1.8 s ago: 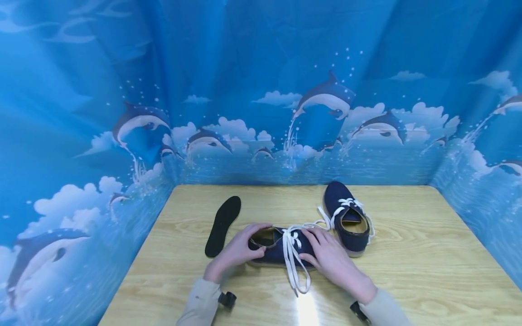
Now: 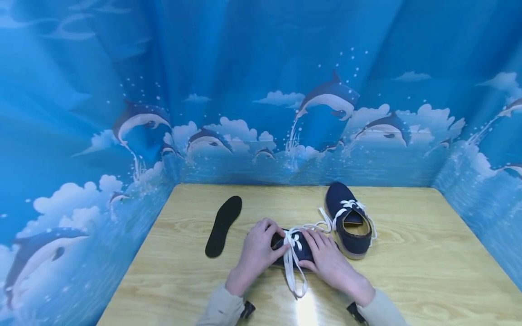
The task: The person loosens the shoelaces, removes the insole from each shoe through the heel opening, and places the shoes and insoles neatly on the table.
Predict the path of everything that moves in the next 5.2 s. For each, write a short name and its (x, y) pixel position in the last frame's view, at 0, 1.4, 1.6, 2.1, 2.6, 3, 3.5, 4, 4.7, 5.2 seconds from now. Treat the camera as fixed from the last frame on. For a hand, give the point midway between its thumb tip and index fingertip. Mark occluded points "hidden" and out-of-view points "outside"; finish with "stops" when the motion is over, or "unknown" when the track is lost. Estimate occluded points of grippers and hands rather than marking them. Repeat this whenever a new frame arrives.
white shoelace: (290, 246) (285, 243) (286, 242) (283, 243) (284, 242) (287, 242) (282, 242) (283, 242) (282, 242) (279, 240)
left hand: (285, 241) (274, 237) (280, 238) (269, 237) (267, 233) (282, 237) (265, 225) (271, 225) (268, 222) (253, 213)

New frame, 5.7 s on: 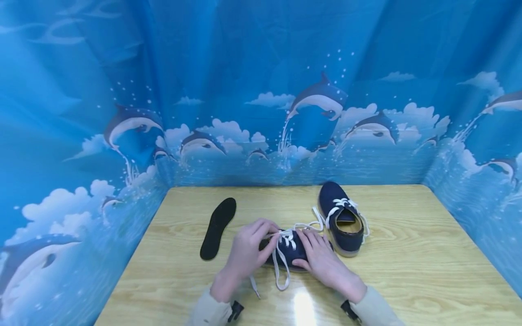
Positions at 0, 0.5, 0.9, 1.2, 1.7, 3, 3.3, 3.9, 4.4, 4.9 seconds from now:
left hand: (277, 234) (278, 239) (271, 227) (268, 212) (274, 211) (278, 221) (281, 230) (278, 229) (283, 224) (281, 229)

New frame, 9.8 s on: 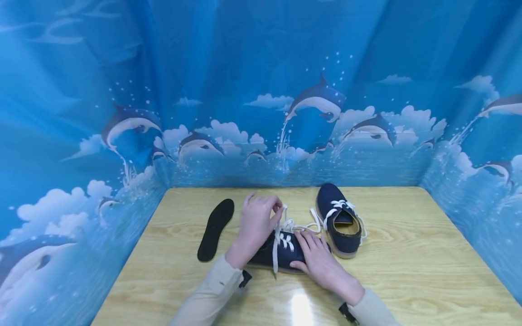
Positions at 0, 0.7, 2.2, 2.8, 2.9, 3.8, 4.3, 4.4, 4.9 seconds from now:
white shoelace: (280, 231) (283, 234) (283, 233) (287, 234) (286, 233) (290, 234) stops
left hand: (282, 212) (279, 235) (280, 220) (286, 247) (287, 256) (293, 233) (297, 237) (297, 237) (290, 236)

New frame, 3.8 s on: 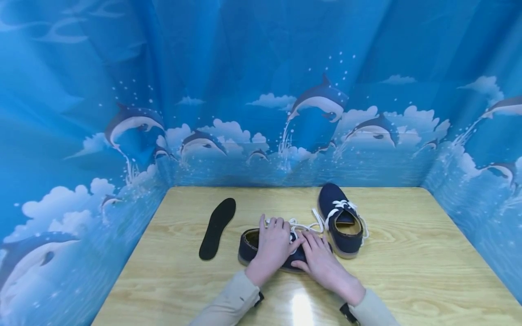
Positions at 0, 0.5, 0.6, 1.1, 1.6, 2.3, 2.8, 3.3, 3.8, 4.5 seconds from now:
white shoelace: (292, 234) (293, 238) (293, 238) (291, 237) (283, 241) (283, 242) (281, 242) (290, 240) (284, 239) (279, 245)
left hand: (295, 233) (298, 236) (299, 237) (292, 236) (278, 242) (281, 223) (276, 234) (293, 237) (287, 227) (278, 241)

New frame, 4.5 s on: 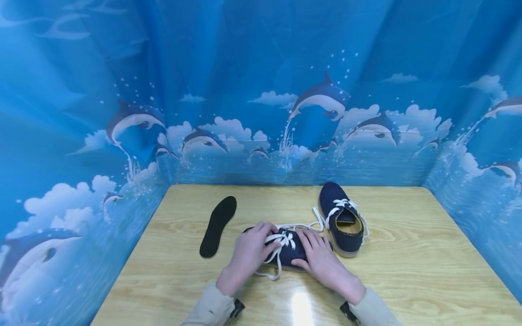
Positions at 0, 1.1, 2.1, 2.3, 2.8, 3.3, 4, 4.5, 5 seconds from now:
white shoelace: (280, 244) (282, 256) stops
left hand: (279, 239) (282, 265) (271, 246) (268, 243) (265, 240) (262, 237) (267, 237) stops

